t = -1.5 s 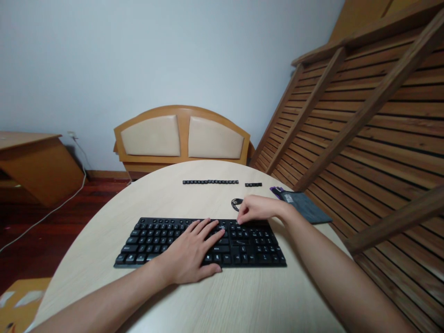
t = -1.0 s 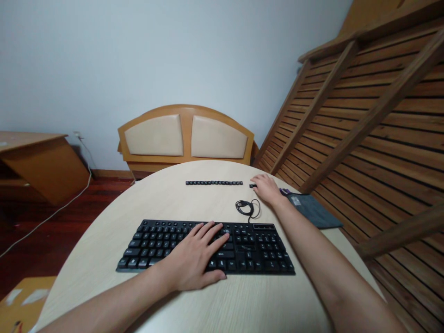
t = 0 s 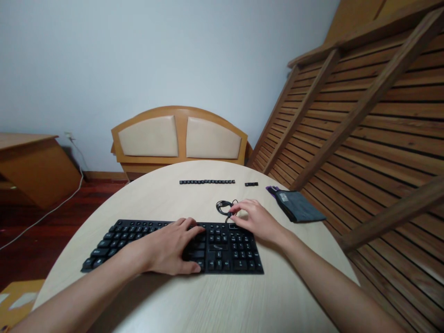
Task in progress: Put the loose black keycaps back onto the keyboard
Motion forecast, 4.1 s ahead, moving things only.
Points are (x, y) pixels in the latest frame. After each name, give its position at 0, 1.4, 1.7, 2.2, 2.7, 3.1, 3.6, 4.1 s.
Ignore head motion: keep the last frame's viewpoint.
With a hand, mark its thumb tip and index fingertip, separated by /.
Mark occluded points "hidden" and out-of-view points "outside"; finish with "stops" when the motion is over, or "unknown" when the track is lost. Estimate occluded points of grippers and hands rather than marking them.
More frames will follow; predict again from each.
black keycap: (231, 214) (225, 227) (225, 227) (226, 230) hidden hidden hidden hidden
black keycap: (247, 184) (247, 184) (247, 184) (247, 184) (247, 184) (247, 184) (246, 186) (243, 204)
left hand: (197, 268)/(206, 230) (222, 231)/(227, 228) (222, 230)/(229, 228) (222, 233)/(226, 230) (226, 240)/(227, 235) (228, 245)/(228, 239) (227, 246)/(228, 235) (225, 243)/(228, 236)
right hand: (232, 217)/(230, 214) (230, 232)/(225, 231) (232, 232)/(225, 227) (232, 232)/(226, 230) (242, 206)/(239, 207) (252, 191)/(250, 185) (248, 189)/(246, 187) (245, 205)/(240, 202)

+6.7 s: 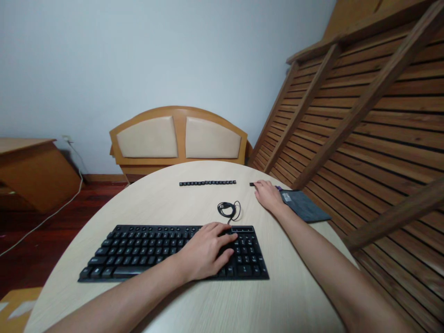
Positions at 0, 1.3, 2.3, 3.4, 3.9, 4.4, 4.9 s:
black keycap: (252, 184) (247, 223) (241, 233) (240, 233) (240, 234) (240, 234) hidden
right hand: (256, 191)/(254, 185) (249, 225)/(246, 221) (242, 238)/(240, 235) (240, 234)/(239, 234) (240, 236)/(240, 236) (242, 235)/(243, 238) (256, 204)/(254, 196)

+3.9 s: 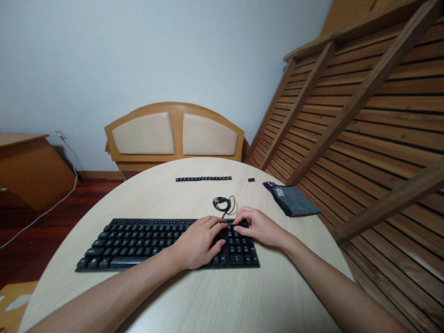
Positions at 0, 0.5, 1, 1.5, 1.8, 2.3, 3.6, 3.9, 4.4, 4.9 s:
black keycap: (251, 179) (251, 179) (251, 179) (249, 180) (248, 183) (246, 204) (241, 224) stops
right hand: (234, 228)/(234, 228) (235, 227)/(236, 230) (251, 199)/(249, 192) (251, 183)/(249, 176) (250, 186)/(246, 182) (249, 207)/(244, 203) (241, 227)/(239, 226) stops

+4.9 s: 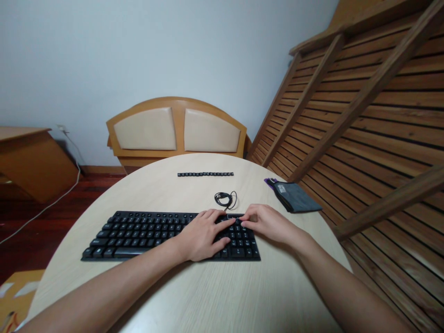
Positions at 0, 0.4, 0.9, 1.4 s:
black keycap: (243, 221) (243, 220) (269, 216) (262, 214)
right hand: (242, 222)/(242, 224) (245, 222)/(244, 225) (273, 209)/(274, 209) (262, 217)/(259, 216)

